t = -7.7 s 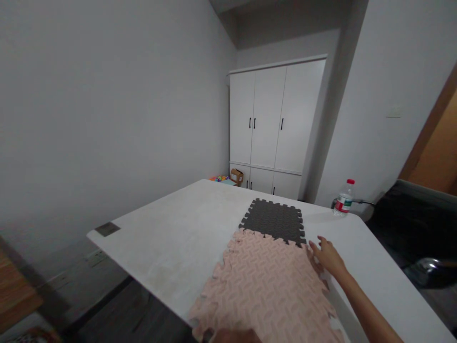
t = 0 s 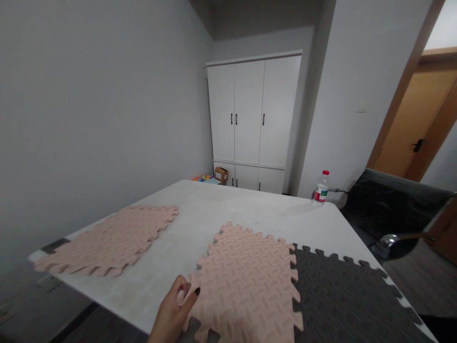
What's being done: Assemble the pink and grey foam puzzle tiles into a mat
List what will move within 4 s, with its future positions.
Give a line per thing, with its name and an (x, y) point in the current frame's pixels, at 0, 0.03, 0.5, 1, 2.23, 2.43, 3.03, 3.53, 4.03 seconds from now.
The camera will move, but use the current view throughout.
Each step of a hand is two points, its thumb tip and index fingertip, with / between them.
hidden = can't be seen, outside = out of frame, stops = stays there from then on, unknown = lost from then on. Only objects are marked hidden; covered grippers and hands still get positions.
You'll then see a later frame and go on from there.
grey foam puzzle tile: (346, 300) (346, 300) (354, 304) (362, 308) (349, 296) stops
pink foam puzzle tile: (246, 284) (246, 284) (248, 287) (240, 285) (245, 272) stops
pink foam puzzle tile: (114, 238) (114, 238) (114, 238) (114, 238) (159, 206) (166, 201) (331, 223) (328, 226) (326, 225)
left hand: (198, 288)/(185, 297) (199, 288)/(186, 297) (222, 295)/(215, 271) outside/(303, 314) unknown

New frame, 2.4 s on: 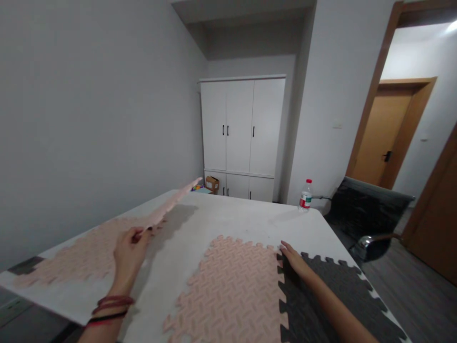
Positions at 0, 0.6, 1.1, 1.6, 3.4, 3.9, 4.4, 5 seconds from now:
pink foam puzzle tile: (163, 210) (309, 227) (307, 231) (304, 231) (307, 235) stops
pink foam puzzle tile: (82, 253) (82, 253) (82, 253) (82, 253) (141, 217) (258, 215) (255, 219) (254, 219)
left hand: (161, 225)/(159, 226) (288, 241)/(285, 237) (287, 245)/(282, 241) (292, 251)/(301, 249) (144, 229)/(141, 231) (227, 223)/(226, 223) (229, 230)/(226, 231) (227, 230)/(223, 230)
right hand: (283, 246)/(282, 242) (367, 238)/(354, 238) (343, 252)/(345, 252) (330, 247)/(332, 238) (310, 253)/(322, 241) (287, 217)/(286, 216) (275, 239)/(275, 234) (274, 239)/(273, 235)

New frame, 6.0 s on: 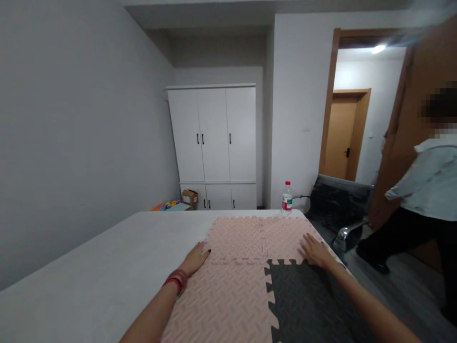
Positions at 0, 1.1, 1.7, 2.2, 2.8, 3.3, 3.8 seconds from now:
left hand: (212, 252)/(208, 243) (251, 260)/(249, 240) (265, 245)/(259, 231) (264, 234)/(262, 226) (264, 231)/(262, 225) (264, 228)/(262, 221) (263, 237)/(263, 228)
right hand: (300, 249)/(299, 243) (324, 260)/(315, 255) (326, 263)/(317, 256) (327, 263)/(317, 257) (327, 264)/(319, 256) (325, 261)/(316, 255) (317, 256)/(315, 249)

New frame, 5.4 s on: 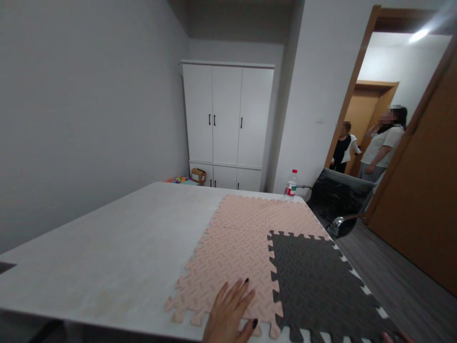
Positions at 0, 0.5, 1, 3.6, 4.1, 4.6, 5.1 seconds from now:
grey foam puzzle tile: (318, 281) (316, 259) (246, 235) hidden hidden hidden (239, 290)
pink foam puzzle tile: (293, 216) (292, 208) (254, 185) (226, 274) (226, 274) (226, 274) hidden
left hand: (251, 323)/(257, 293) (244, 342)/(257, 294) (246, 315)/(257, 290) outside/(266, 296) outside/(268, 303) outside/(263, 305) outside/(244, 317)

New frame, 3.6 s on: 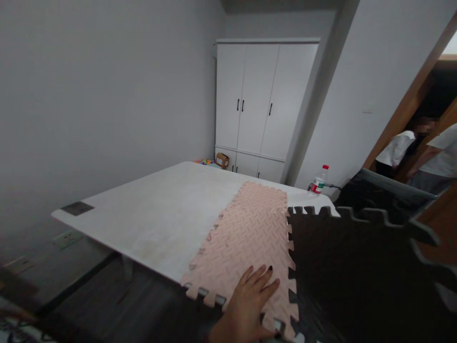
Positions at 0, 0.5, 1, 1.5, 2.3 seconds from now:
left hand: outside/(281, 284) outside/(282, 291) outside/(278, 292) outside/(258, 296) (239, 299)/(254, 285)

